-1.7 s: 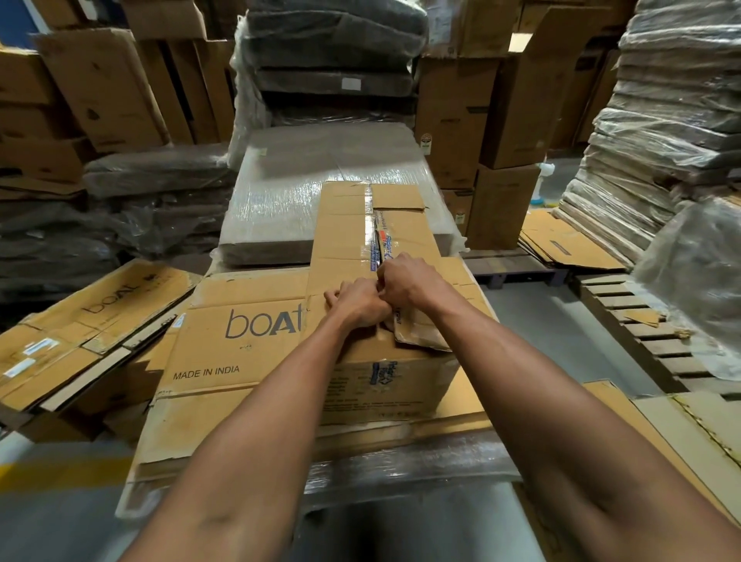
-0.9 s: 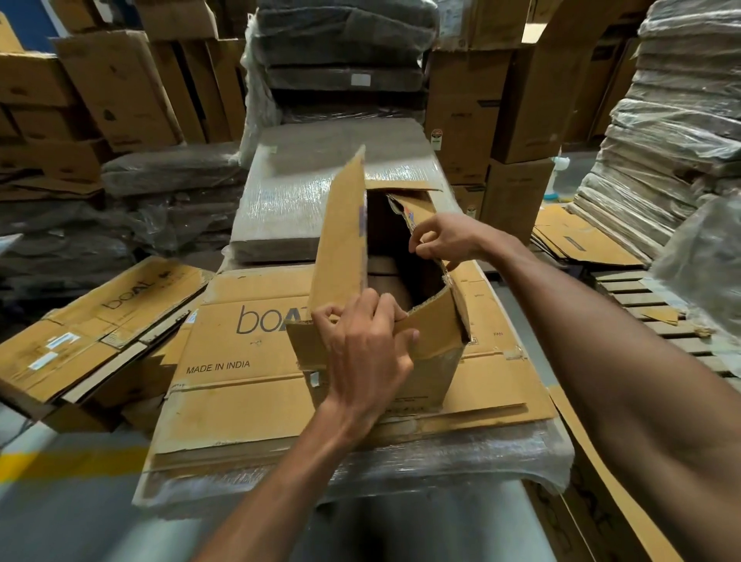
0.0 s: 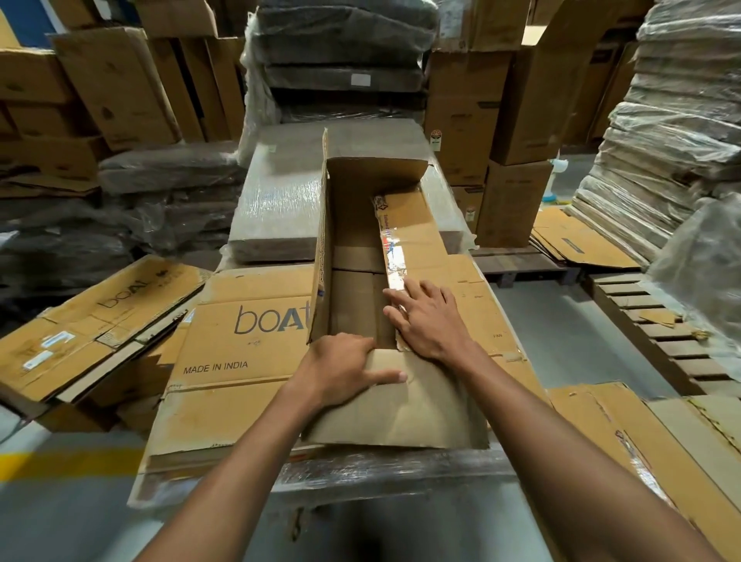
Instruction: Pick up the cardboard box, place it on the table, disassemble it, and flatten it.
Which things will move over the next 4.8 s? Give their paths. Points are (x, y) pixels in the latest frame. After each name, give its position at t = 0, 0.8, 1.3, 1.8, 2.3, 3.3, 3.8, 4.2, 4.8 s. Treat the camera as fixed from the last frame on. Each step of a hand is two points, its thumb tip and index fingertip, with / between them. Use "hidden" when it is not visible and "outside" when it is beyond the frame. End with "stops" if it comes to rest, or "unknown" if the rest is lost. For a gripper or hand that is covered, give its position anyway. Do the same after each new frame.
brown boAt cardboard box with Flipkart tape: (382, 290) (377, 288) (367, 297) (372, 300) (383, 297) (414, 309) (416, 312) (412, 318) (413, 327)
left hand: (409, 372)/(372, 359) (387, 331)/(369, 322) (314, 318)/(271, 282) (315, 322)/(302, 318) (304, 331)/(300, 316) (370, 373)/(359, 346) (360, 322)/(333, 286) (276, 324)/(234, 288) (258, 330)/(245, 310)
right hand: (387, 305)/(386, 289) (382, 314)/(384, 294) (380, 318)/(383, 301) (341, 305)/(345, 299) (308, 314)/(313, 315) (457, 350)/(448, 338) (401, 375)/(396, 349) (399, 375)/(395, 352) (373, 306)/(374, 299)

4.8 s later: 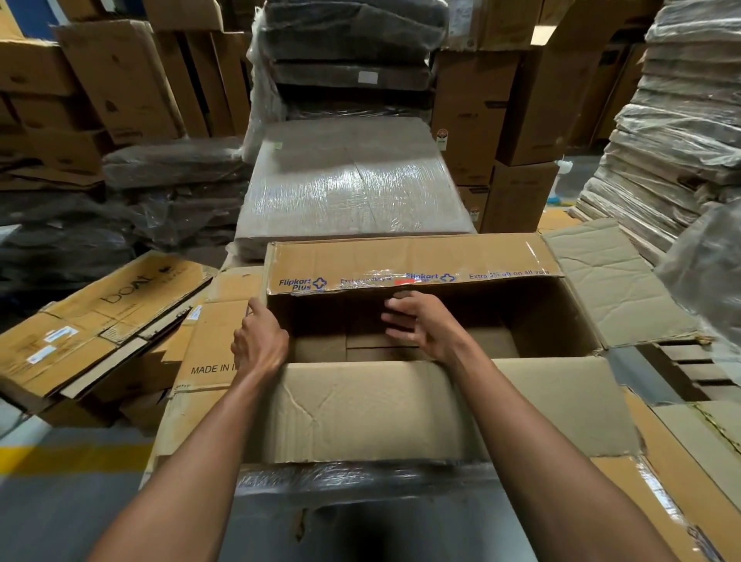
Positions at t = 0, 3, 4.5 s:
brown boAt cardboard box with Flipkart tape: (428, 330) (402, 323) (393, 329)
left hand: (270, 331)/(257, 310) (299, 404)/(280, 396) (282, 341)/(242, 343)
right hand: (388, 308)/(388, 301) (522, 372)/(541, 363) (529, 322)/(543, 330)

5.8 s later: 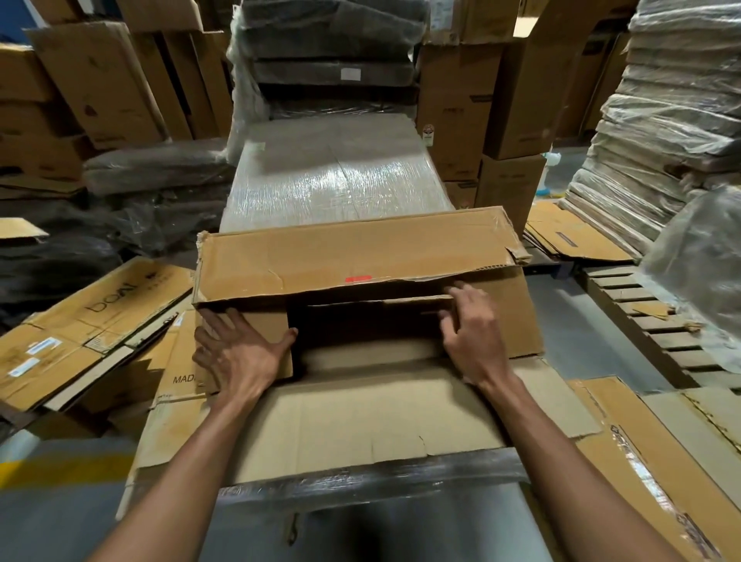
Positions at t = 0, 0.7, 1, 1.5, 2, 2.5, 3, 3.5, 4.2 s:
brown boAt cardboard box with Flipkart tape: (370, 330) (376, 308) (373, 331) (373, 314) (374, 291) (381, 294) (387, 307) (389, 280) (396, 282)
left hand: (295, 330)/(226, 309) (303, 347)/(221, 303) (305, 351)/(224, 304) (302, 329)/(224, 287) (308, 292)/(236, 260) (309, 296)/(237, 262) (311, 295)/(244, 263) (293, 267)/(276, 269) (292, 253)/(282, 260)
right hand: (443, 318)/(447, 289) (389, 237)/(396, 183) (396, 235)/(389, 214) (409, 234)/(390, 194) (427, 289)/(422, 269) (503, 275)/(525, 236) (518, 310)/(544, 250) (519, 299)/(538, 247) (427, 333)/(456, 322)

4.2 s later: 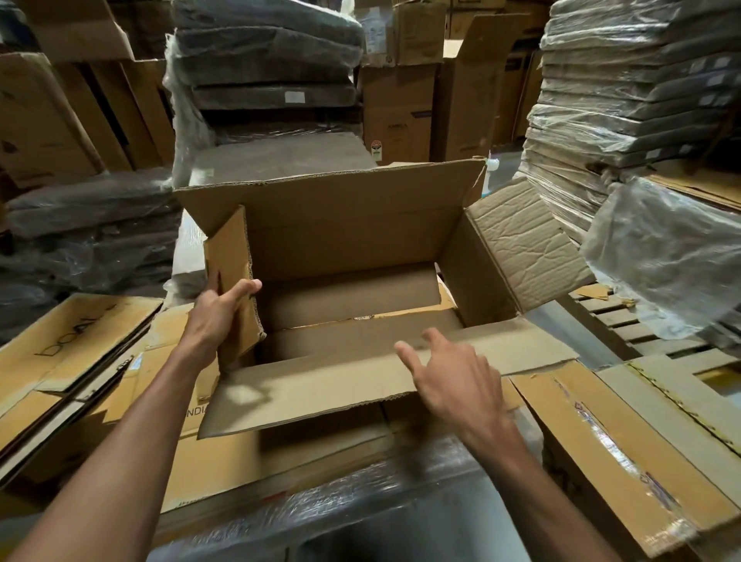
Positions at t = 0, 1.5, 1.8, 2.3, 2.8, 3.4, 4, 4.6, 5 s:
brown boAt cardboard box with Flipkart tape: (365, 295) (328, 295) (330, 307) (350, 289) (373, 228) (358, 259) (358, 347) (330, 333) (307, 350)
left hand: (258, 279)/(248, 287) (263, 264)/(278, 269) (281, 282)/(302, 280) (285, 366)/(293, 333) (315, 292)/(300, 291) (246, 247)/(249, 249) (199, 362)/(240, 358) (295, 389)/(291, 390) (213, 433)/(207, 436)
right hand: (400, 341)/(425, 326) (371, 162)/(382, 210) (341, 199)/(346, 215) (385, 157)/(383, 171) (436, 197)/(445, 196) (445, 316)/(421, 321) (430, 367)/(435, 376) (371, 341)/(374, 346) (428, 367)/(429, 368)

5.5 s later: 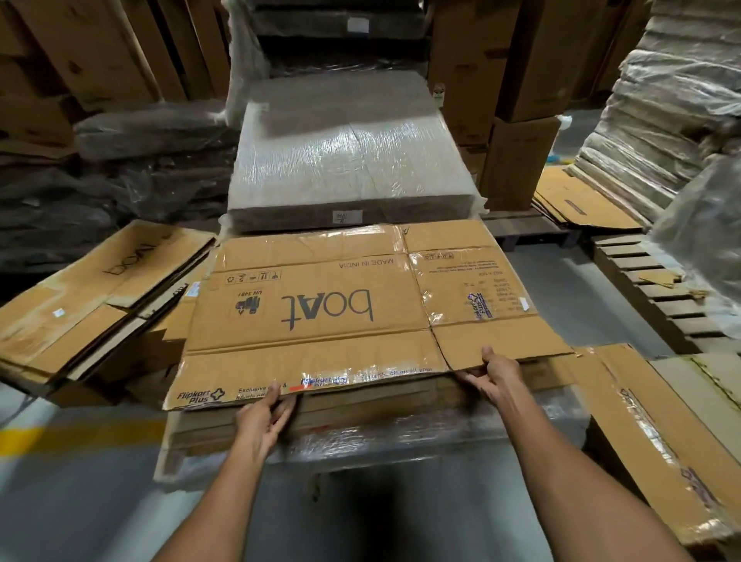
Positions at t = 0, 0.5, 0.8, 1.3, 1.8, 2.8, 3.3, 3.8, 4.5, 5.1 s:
brown boAt cardboard box with Flipkart tape: (359, 307) (336, 313) stops
brown taped cardboard box with barcode labels: (654, 440) (654, 440) (654, 440) (654, 440) (670, 431) (686, 390) outside (477, 190) (406, 283) (405, 268)
left hand: (278, 388)/(280, 391) (360, 377)/(369, 388) (510, 392)/(515, 402) (731, 501)/(730, 508) (708, 535)/(662, 521) (681, 400)/(646, 398) outside/(676, 244) (464, 221)/(398, 214) (376, 344)/(323, 337) (477, 332)/(450, 271)
right hand: (478, 350)/(477, 349) (507, 383)/(500, 380) (614, 397)/(615, 388) outside outside outside outside (625, 214)/(655, 211) (520, 366)/(520, 363) (459, 367)/(422, 374)

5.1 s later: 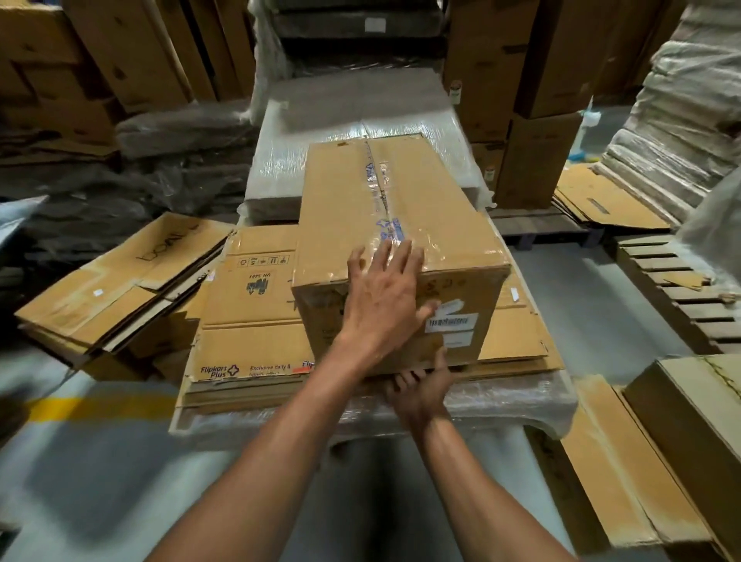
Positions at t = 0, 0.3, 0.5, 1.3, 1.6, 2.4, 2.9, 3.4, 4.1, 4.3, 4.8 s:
brown taped cardboard box with barcode labels: (394, 249) (393, 230) (394, 229) (382, 160) (373, 225) (361, 248) (361, 254) (366, 253) (368, 261) (366, 254) (360, 259)
left hand: (441, 299)/(420, 245) (439, 216)/(417, 163) (442, 214)/(422, 163) (349, 210)/(326, 211) (376, 295)/(348, 284) (348, 311)/(352, 322) (358, 260)/(352, 238) (374, 272)/(361, 241) (388, 261)/(353, 234) (391, 267)/(378, 230) (400, 392)/(389, 317)
right hand: (435, 339)/(406, 347) (418, 292)/(408, 297) (414, 280)/(404, 285) (395, 123)/(432, 56) (352, 226)/(342, 163) (365, 325)/(351, 290) (354, 266)/(356, 238) (361, 246)/(365, 242) (395, 199)/(379, 205) (385, 217)/(369, 218) (397, 312)/(377, 246)

